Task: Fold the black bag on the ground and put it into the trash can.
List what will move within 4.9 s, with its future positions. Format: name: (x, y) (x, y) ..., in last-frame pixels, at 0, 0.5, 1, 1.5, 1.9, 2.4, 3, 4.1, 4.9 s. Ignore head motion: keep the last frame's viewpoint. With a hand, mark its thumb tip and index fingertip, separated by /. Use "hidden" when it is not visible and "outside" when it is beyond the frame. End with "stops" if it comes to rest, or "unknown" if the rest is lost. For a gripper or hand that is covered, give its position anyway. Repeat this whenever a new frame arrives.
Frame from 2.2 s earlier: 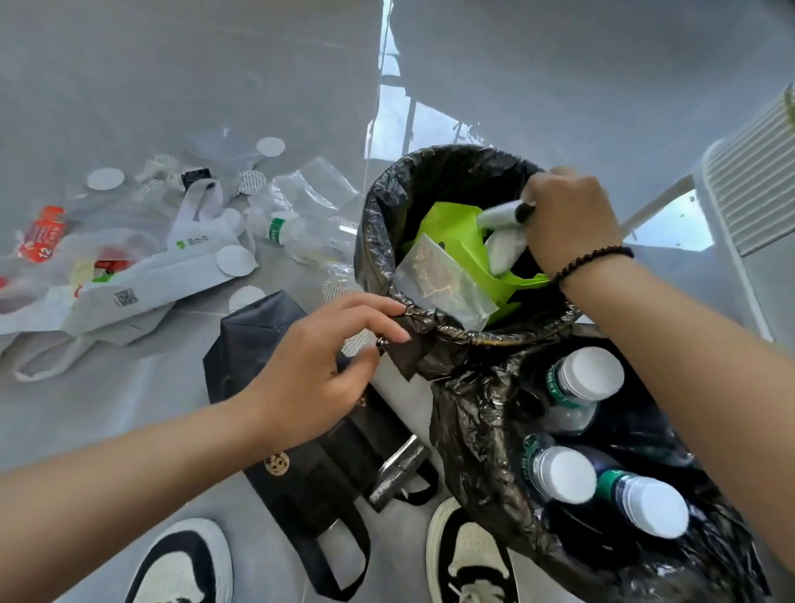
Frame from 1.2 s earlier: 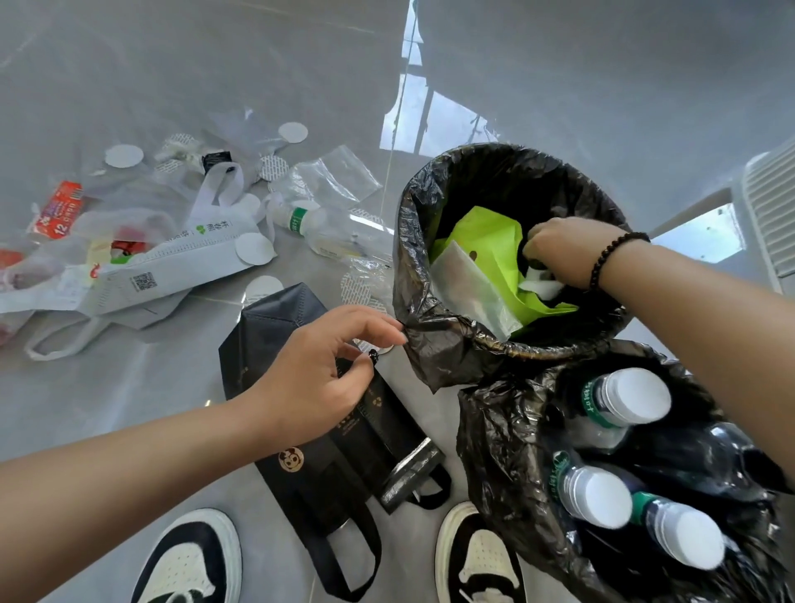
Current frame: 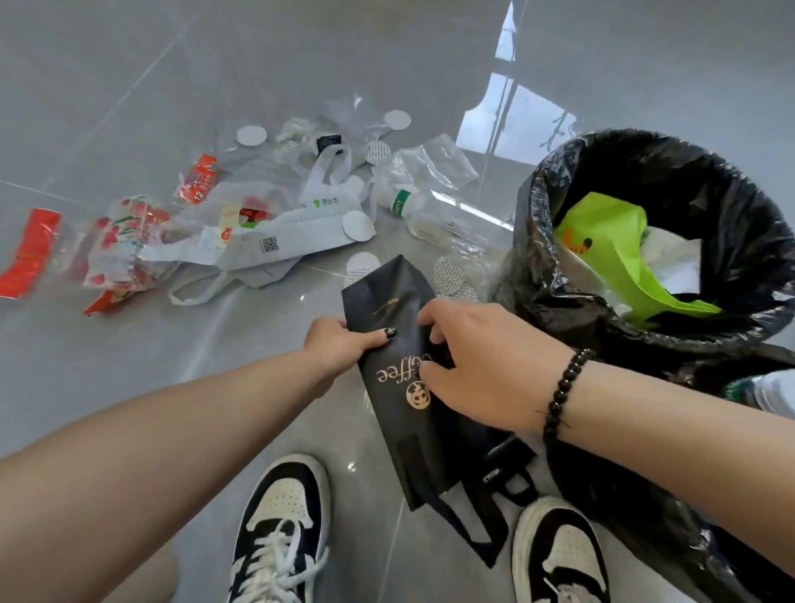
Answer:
black Coffee tote bag: (412, 379) (449, 387) (637, 435) (668, 418) (784, 584) hidden hidden (499, 123) (708, 389)
left hand: (394, 331)/(379, 330) (426, 353)/(449, 327) (705, 230)/(790, 196) (772, 223)/(716, 195) unknown
right hand: (414, 357)/(417, 329) (459, 273)/(468, 293) outside/(670, 117) outside unknown

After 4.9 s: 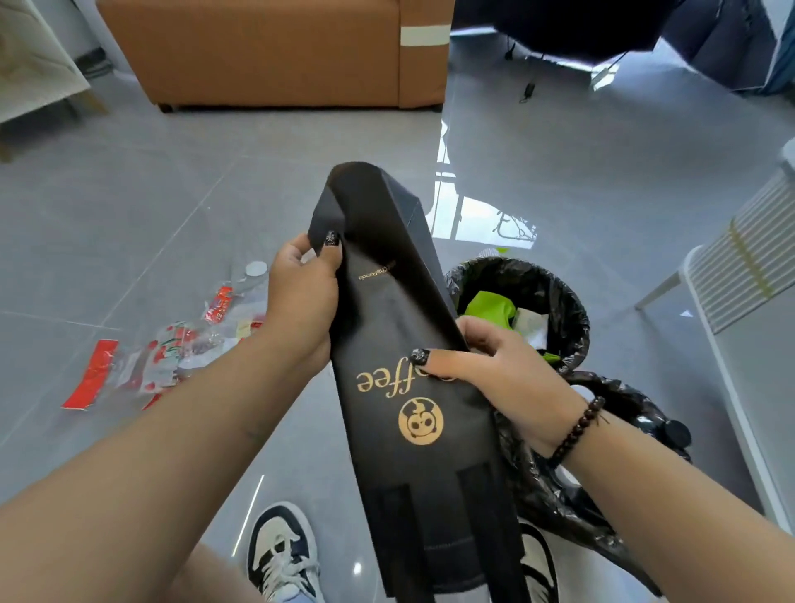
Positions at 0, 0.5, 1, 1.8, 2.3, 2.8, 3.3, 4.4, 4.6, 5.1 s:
black Coffee tote bag: (404, 379) (447, 343) (469, 374) (488, 378) (488, 362) (464, 351) (458, 356) (431, 384) (444, 369) (459, 327)
left hand: (345, 245)/(336, 232) (428, 321)/(420, 291) (428, 361)/(415, 272) (441, 311)/(439, 309) (450, 348)/(435, 308) (442, 312)/(462, 318) (439, 317)/(449, 325) (396, 349)/(450, 348) (381, 364)/(446, 328) (442, 297)/(443, 289)
right hand: (405, 368)/(434, 363) (478, 303)/(493, 270) (469, 353)/(490, 262) (490, 331)/(489, 296) (488, 318)/(484, 308) (492, 296)/(468, 300) (488, 336)/(473, 315) (459, 399)/(439, 363) (464, 376)/(459, 335) (481, 312)/(472, 297)

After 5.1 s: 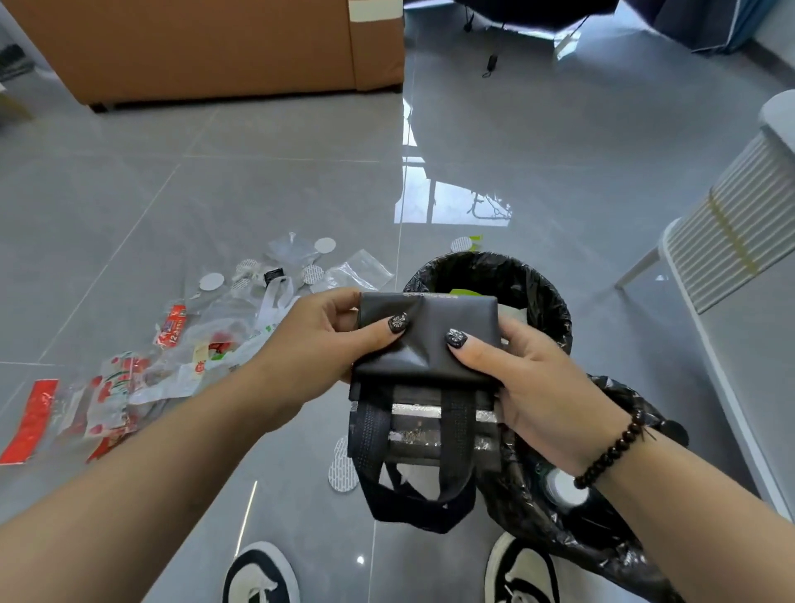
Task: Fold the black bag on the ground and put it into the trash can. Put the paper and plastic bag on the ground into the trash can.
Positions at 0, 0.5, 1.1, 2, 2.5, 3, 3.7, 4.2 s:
black Coffee tote bag: (425, 358) (445, 313) (490, 310) hidden hidden hidden hidden hidden
small bunch of round printed paper seals: (343, 466) (343, 466) (343, 466) (343, 466) (343, 466) (343, 466) (341, 462) (329, 452)
left hand: (402, 323)/(404, 311) (420, 236)/(467, 305) (474, 320)/(458, 311) (432, 426)/(452, 370) (396, 419)/(415, 378) (274, 413)/(287, 390) (290, 484)/(303, 468) (300, 478)/(307, 467)
right hand: (448, 342)/(437, 319) (491, 326)/(484, 301) (508, 299)/(521, 282) (439, 340)/(441, 333) (455, 295)/(454, 303) (365, 385)/(370, 394) (347, 481)/(357, 451) (332, 456)/(338, 443)

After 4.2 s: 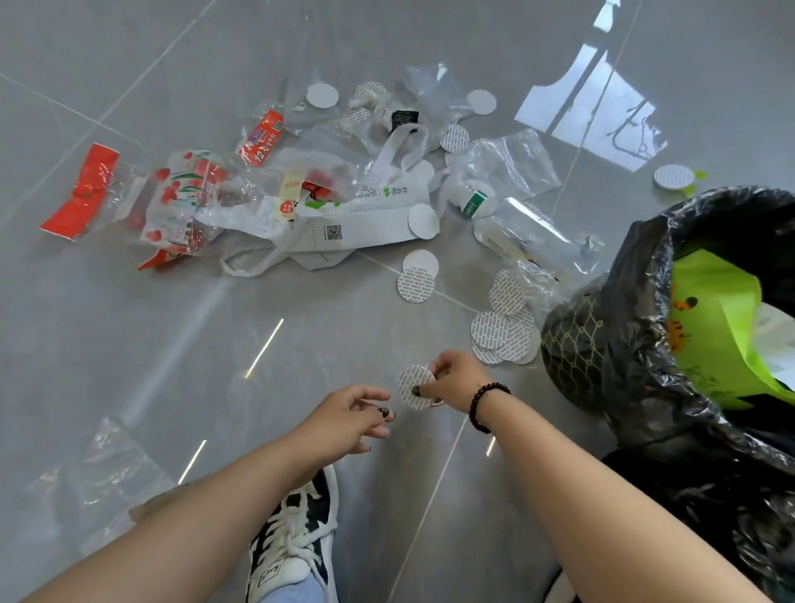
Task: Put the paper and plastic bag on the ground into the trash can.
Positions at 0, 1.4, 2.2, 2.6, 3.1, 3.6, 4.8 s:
small bunch of round printed paper seals: (416, 387) (358, 371) (354, 381) (360, 383) (375, 362) (369, 351) hidden
stack of round printed paper seals: (503, 337) (503, 337) (489, 349) (460, 364) (400, 335) (393, 335) hidden
left hand: (380, 411)/(389, 397) (341, 376)/(337, 363) (337, 382)/(336, 366) (342, 383)/(331, 337) (368, 357)/(372, 358) (366, 343)/(369, 349) (375, 326)/(394, 307)
right hand: (415, 390)/(430, 379) (434, 334)/(441, 325) (485, 343)/(503, 346) (466, 361)/(470, 358) (396, 327)/(404, 322) (388, 326)/(396, 323) (701, 225)/(739, 87)

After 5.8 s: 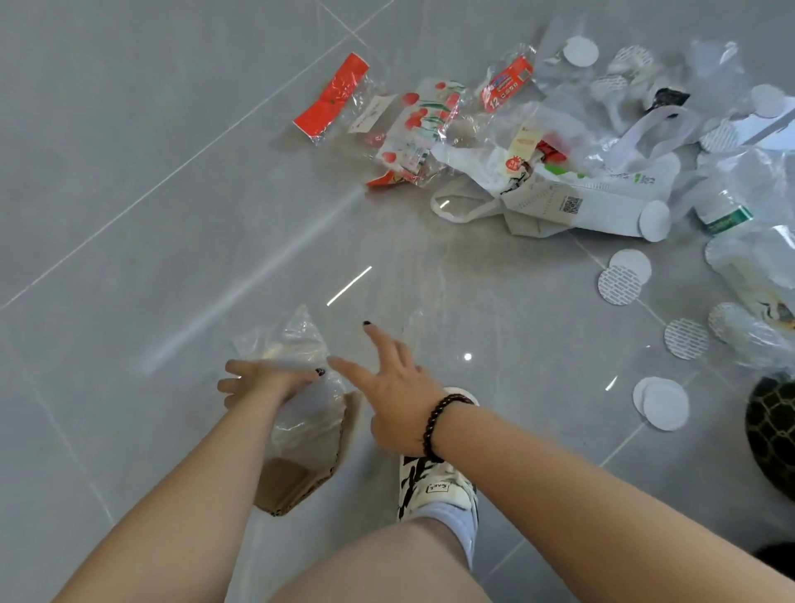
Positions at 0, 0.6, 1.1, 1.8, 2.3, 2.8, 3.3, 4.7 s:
brown cardboard piece: (304, 463) (411, 355) outside hidden hidden hidden hidden hidden
clear plastic bag: (292, 367) (340, 230) outside hidden hidden hidden hidden hidden
left hand: (326, 367)/(245, 370) (355, 255)/(332, 268) outside unknown
right hand: (383, 409)/(331, 351) (447, 334)/(438, 328) outside unknown

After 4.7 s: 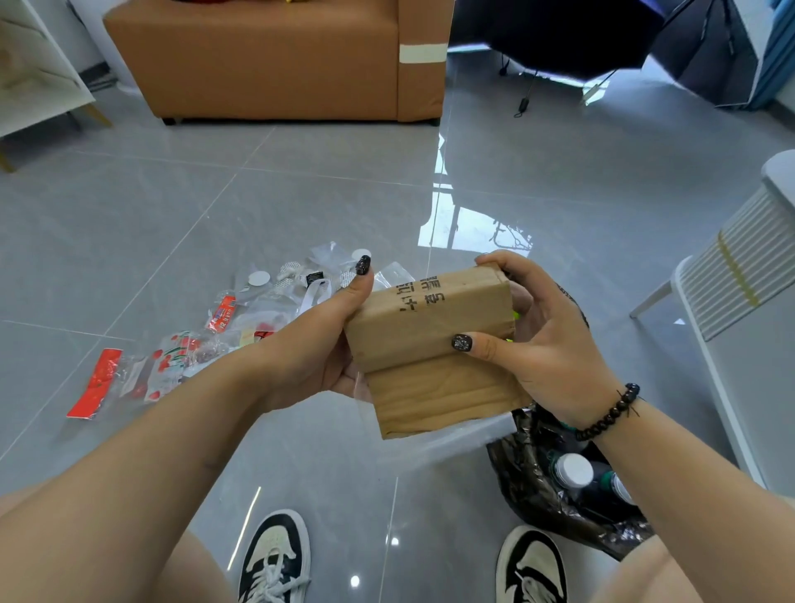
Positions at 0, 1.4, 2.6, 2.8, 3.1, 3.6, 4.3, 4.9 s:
brown cardboard piece: (437, 348) (499, 314) (467, 302) (460, 299) stops
clear plastic bag: (441, 441) (408, 361) (434, 336) (425, 342) (440, 330) (421, 287) (418, 282) (481, 343)
left hand: (374, 263)/(427, 309) (421, 315)/(413, 291) (404, 307)/(401, 267) (406, 314)/(403, 282) (404, 328)/(389, 329) (390, 271)/(394, 269) (374, 279)/(374, 260) (407, 327)/(398, 300)
right hand: (464, 347)/(474, 267) (505, 309)/(529, 290) (432, 296)/(426, 266) (451, 337)/(441, 320) (466, 305)/(462, 296) (444, 264)/(444, 252) (466, 272)/(459, 258) (490, 319)/(477, 322)

